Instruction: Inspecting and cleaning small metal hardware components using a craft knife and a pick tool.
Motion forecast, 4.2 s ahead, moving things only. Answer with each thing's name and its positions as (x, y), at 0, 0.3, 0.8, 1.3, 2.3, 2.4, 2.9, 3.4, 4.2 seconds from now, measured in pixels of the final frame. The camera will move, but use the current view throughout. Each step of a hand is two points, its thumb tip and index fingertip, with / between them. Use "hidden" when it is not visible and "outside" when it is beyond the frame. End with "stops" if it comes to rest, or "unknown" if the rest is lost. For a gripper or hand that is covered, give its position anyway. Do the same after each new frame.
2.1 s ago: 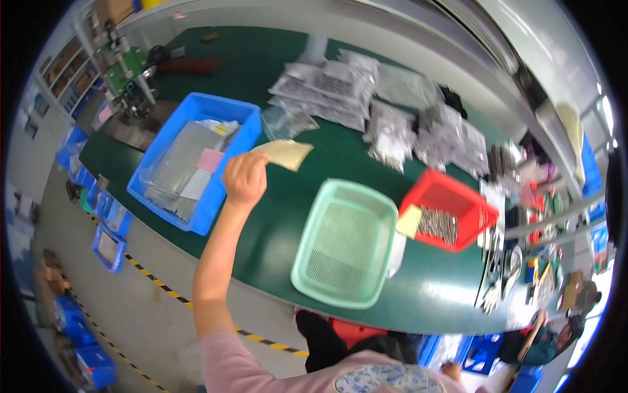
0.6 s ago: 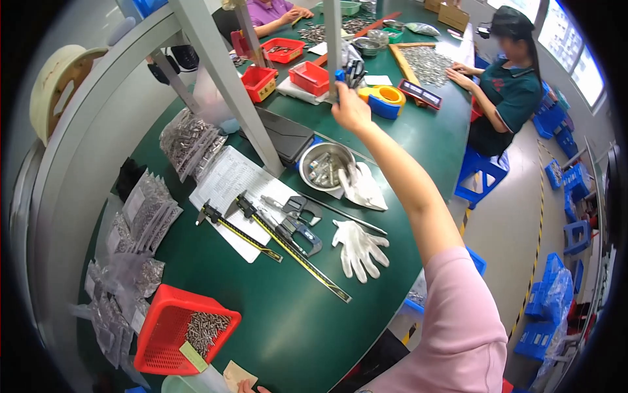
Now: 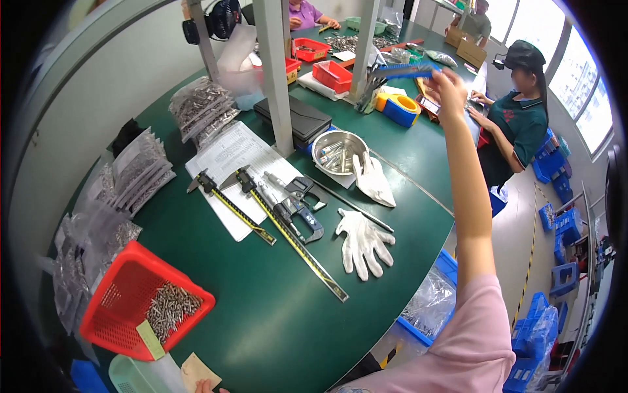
beige paper card with a torn corner: (199, 373) (202, 375) outside stops
large blue utility knife: (407, 72) (327, 234) (248, 391) (254, 392) (281, 365) (283, 364) (300, 391) outside outside
small metal pin: hidden hidden hidden hidden hidden (175, 306) (235, 384) outside outside
left hand: (218, 387)/(204, 382) (226, 390)/(212, 386) outside/(244, 379) outside/(248, 377) (171, 311)/(169, 307) (174, 308)/(171, 303) (236, 386)/(233, 385) outside outside
right hand: (434, 71)/(439, 70) (376, 233)/(369, 230) outside/(259, 385) outside/(262, 389) (292, 376)/(280, 340) (295, 375)/(279, 341) outside/(292, 382) outside outside

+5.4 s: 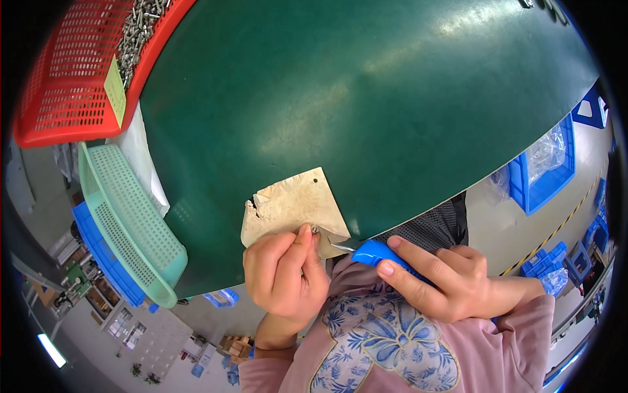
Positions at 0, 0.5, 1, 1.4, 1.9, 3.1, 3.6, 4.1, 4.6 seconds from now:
large blue utility knife: (379, 254) (377, 254) (332, 203) (333, 206) (336, 205) (390, 250) (378, 255) (377, 260) (376, 260)
small metal pin: (315, 230) (314, 229) (317, 267) (327, 261) (328, 265) (314, 233) (316, 238) stops
left hand: (310, 234)/(305, 229) (309, 233)/(306, 230) (320, 262)/(309, 261) (327, 253)/(318, 251) unknown
right hand: (404, 272)/(387, 260) (406, 272)/(386, 261) (339, 262)/(336, 214) (333, 263)/(333, 222) (340, 265)/(333, 219) (408, 264)/(394, 232) (405, 266)/(381, 241) (403, 273)/(378, 245) (406, 279)/(376, 245)

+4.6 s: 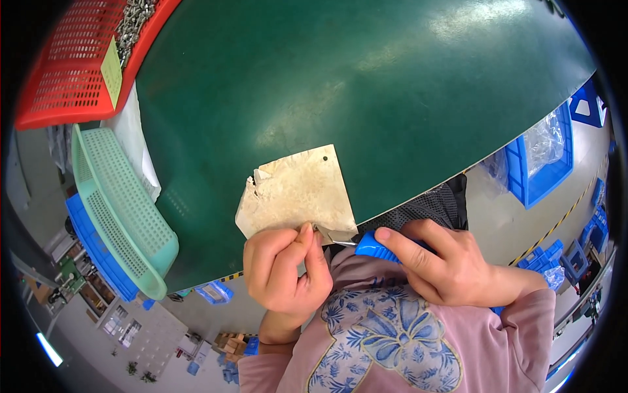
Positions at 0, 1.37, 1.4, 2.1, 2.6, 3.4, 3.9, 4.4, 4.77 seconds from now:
large blue utility knife: (379, 247) (381, 248) (381, 248) (394, 244) (327, 186) (330, 157) stops
small metal pin: (315, 227) (316, 229) (316, 229) (316, 228) (310, 247) (314, 209) (316, 208) (320, 208) (322, 207)
left hand: (309, 231)/(309, 233) (310, 232)/(309, 232) (311, 232)/(309, 232) (311, 230)/(308, 228) (307, 245)/(297, 241) (316, 209)/(308, 206) (318, 210)/(309, 208) (323, 214)/(314, 207) (323, 212)/(313, 206)
right hand: (410, 267)/(380, 229) (414, 264)/(384, 232) (414, 265)/(384, 232) (417, 259)/(401, 218) (334, 244)/(333, 200) (321, 205)/(314, 164) (324, 201)/(315, 163) (323, 205)/(314, 164) (326, 208)/(314, 166)

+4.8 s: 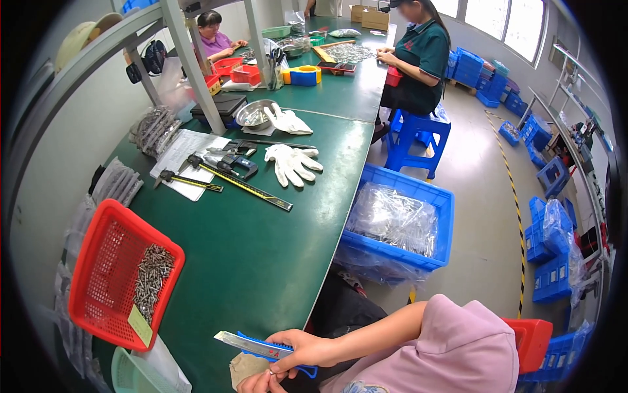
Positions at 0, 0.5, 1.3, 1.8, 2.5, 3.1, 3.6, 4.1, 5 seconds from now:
large blue utility knife: (263, 350) (264, 352) (266, 352) (266, 352) (266, 347) (288, 355) (292, 363) (292, 363) (291, 347)
small metal pin: (270, 371) (273, 374) (278, 379) (279, 376) (279, 373) (269, 380) (261, 386) (263, 387) (271, 386)
left hand: (271, 373)/(266, 373) (274, 376)/(269, 376) (277, 378)/(271, 377) (276, 377)/(270, 377) (280, 375)/(272, 373) (255, 384)/(252, 381) (262, 391)/(260, 386) (264, 391)/(260, 387) (272, 387)/(267, 387)
right hand: (271, 370)/(261, 358) (272, 374)/(262, 361) (276, 376)/(257, 356) (278, 375)/(259, 355) (277, 372)/(263, 353) (307, 344)/(277, 337) (304, 378)/(290, 344) (304, 377)/(292, 343) (298, 363)/(292, 329)

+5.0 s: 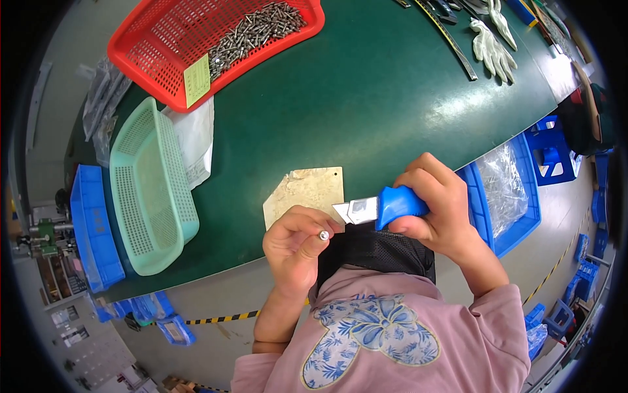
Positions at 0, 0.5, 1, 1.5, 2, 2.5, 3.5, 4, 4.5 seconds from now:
large blue utility knife: (391, 206) (485, 108) (523, 31) outside outside hidden hidden hidden hidden
small metal pin: (324, 235) (275, 172) hidden hidden hidden hidden hidden hidden hidden
left hand: (325, 238)/(317, 234) (268, 178)/(266, 177) (231, 166)/(211, 147) (234, 186)/(200, 176) (253, 198)/(220, 176) (247, 299)/(259, 310) outside (249, 377)/(258, 378) (174, 376)/(180, 381)
right hand: (380, 231)/(401, 186) (474, 128)/(480, 100) (513, 32)/(517, 23) outside outside (535, 59)/(532, 54) (326, 258)/(327, 248) (178, 296)/(181, 290) (113, 299)/(115, 297)

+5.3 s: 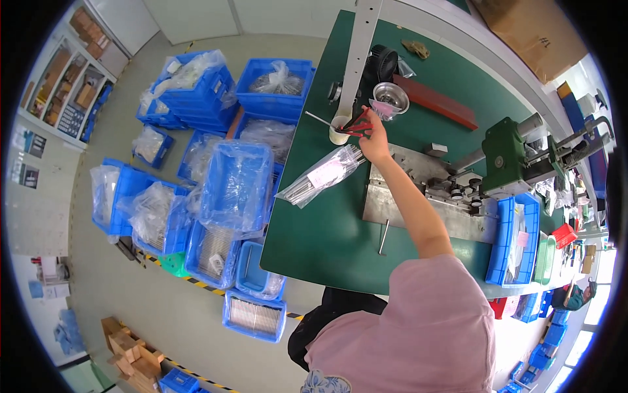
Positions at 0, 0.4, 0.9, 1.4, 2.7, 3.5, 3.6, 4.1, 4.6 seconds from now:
slim black craft knife: hidden (347, 128) (364, 109) (298, 211) outside (488, 386) (491, 385) (521, 364) (544, 319)
left hand: (270, 368)/(272, 376) (269, 365)/(274, 372) (262, 359)/(270, 366) (250, 358)/(262, 358) outside (486, 391)/(486, 390) (490, 390)/(488, 390) (520, 365)/(518, 367) (540, 315)/(539, 314)
right hand: (361, 139)/(363, 107) (359, 131)/(352, 121) (384, 94)/(385, 96) (339, 199)/(327, 199) outside outside/(480, 388) (484, 392)/(483, 388) (517, 367)/(514, 365) (544, 322)/(541, 320)

